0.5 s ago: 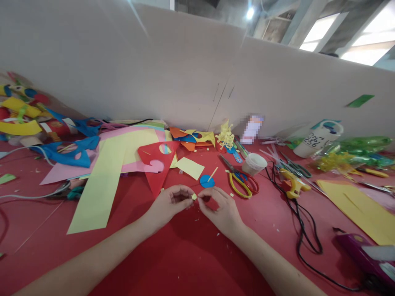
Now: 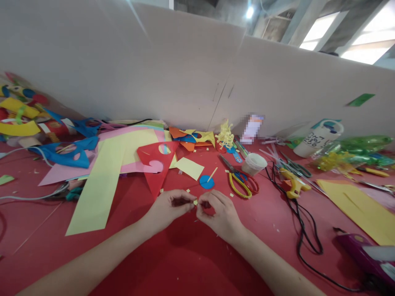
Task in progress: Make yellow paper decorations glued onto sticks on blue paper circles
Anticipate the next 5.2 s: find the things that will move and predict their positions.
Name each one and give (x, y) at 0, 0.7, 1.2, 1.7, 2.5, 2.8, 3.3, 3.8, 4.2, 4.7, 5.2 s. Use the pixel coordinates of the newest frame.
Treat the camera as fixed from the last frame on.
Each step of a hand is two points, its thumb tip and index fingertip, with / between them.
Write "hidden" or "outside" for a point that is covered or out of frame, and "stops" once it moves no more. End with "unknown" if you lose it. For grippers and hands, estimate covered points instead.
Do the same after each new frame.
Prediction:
small yellow paper star: (196, 202) (192, 197) (193, 198) (195, 202) (196, 202) (193, 210) (194, 215) (193, 197) stops
left hand: (195, 207)/(196, 201) (193, 201)/(194, 195) (193, 201)/(194, 197) (195, 205)/(197, 202) (193, 200)/(195, 198) (192, 208)/(193, 208) (193, 212)/(193, 214) (193, 200)/(192, 196) (192, 200)/(193, 197) (192, 201)/(194, 198) (191, 200)/(192, 195)
right hand: (203, 204)/(200, 208) (202, 202)/(198, 203) (202, 201)/(197, 203) (203, 204)/(200, 208) (200, 202)/(199, 201) (196, 210)/(197, 209) (193, 213)/(196, 216) (201, 199)/(197, 199) (195, 202)/(196, 200) (195, 201)/(196, 201) (192, 198)/(195, 199)

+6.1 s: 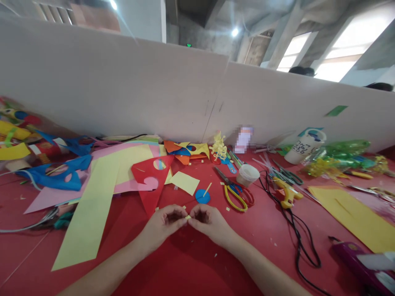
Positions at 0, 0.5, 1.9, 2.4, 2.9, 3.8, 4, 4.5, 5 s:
small yellow paper star: (188, 217) (212, 212) (190, 219) (188, 218) (187, 215) (183, 208) stops
yellow hot glue gun: (287, 192) (287, 192) (287, 192) (296, 187) (306, 183) (215, 205) (212, 206) (209, 209) (211, 209)
left hand: (188, 221)/(187, 219) (188, 232)/(194, 233) (191, 222)/(191, 220) (189, 222)/(188, 216) (187, 220)/(186, 214) (183, 212)/(183, 206) (184, 213)/(184, 206) (185, 214)/(185, 209) (184, 215)/(185, 209)
right hand: (188, 221)/(191, 220) (213, 212)/(212, 214) (289, 185)/(295, 197) unknown

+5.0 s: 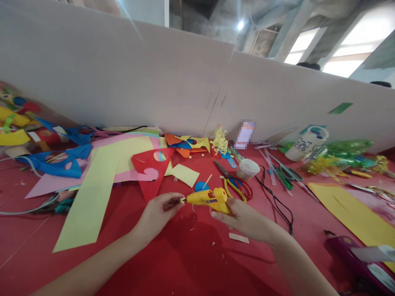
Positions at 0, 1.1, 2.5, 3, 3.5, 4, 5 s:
small yellow paper star: (183, 200) (183, 201) (184, 203) (189, 202) (188, 204) (210, 186) (217, 179)
yellow hot glue gun: (210, 198) (210, 199) (284, 189) stops
left hand: (183, 205)/(184, 199) (183, 206)/(185, 199) (183, 207)/(185, 202) (188, 205)/(188, 202) (189, 207)/(187, 204) (191, 191)/(192, 184) (210, 177)/(212, 178)
right hand: (212, 214)/(220, 218) (212, 214)/(220, 218) (282, 185)/(285, 197) (226, 200)/(230, 200) (192, 207)/(189, 203) (210, 189)/(211, 187) (217, 182)/(219, 180)

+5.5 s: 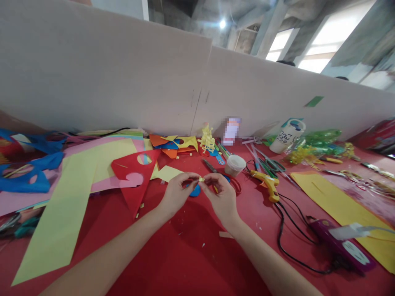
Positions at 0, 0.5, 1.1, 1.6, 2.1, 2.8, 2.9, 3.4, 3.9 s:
small yellow paper star: (201, 179) (200, 178) (200, 178) (200, 178) (200, 178) (198, 169) (196, 167) (194, 169) (193, 156)
blue paper circle with stick: (195, 191) (195, 191) (195, 190) (195, 191) (195, 191) (192, 196) (192, 196) (191, 191) (188, 170)
left hand: (196, 181)/(200, 178) (196, 182)/(200, 178) (196, 181)/(200, 178) (197, 182)/(199, 180) (196, 181)/(199, 179) (197, 178)/(197, 177) (196, 177)/(195, 176) (190, 174)/(190, 172) (177, 174)/(176, 176)
right hand: (202, 183)/(205, 181) (201, 181)/(203, 180) (200, 181)/(201, 178) (199, 181)/(201, 179) (200, 180)/(200, 179) (207, 174)/(203, 168) (206, 175)/(204, 177) (194, 182)/(194, 183) (192, 168)/(190, 169)

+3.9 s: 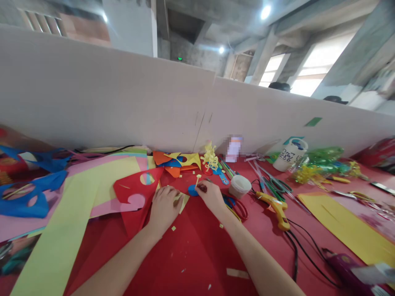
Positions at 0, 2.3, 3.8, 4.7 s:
left hand: (182, 195)/(180, 196) (182, 197)/(179, 188) (182, 197)/(178, 188) (187, 220)/(190, 219)
right hand: (197, 188)/(195, 189) (237, 156)/(250, 154) unknown

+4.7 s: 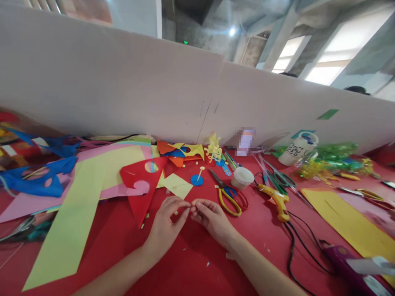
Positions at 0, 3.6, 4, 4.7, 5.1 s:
long pale yellow paper strip: (71, 222) (144, 230) (155, 229) (157, 232) (164, 229)
left hand: (188, 206)/(191, 205) (190, 294)/(196, 280) (174, 263)/(175, 257) (173, 255)/(178, 257) (171, 249)/(177, 249)
right hand: (198, 203)/(194, 204) (183, 241)/(179, 233) (192, 267)/(192, 254) (196, 259)/(197, 252) (201, 256)/(203, 249)

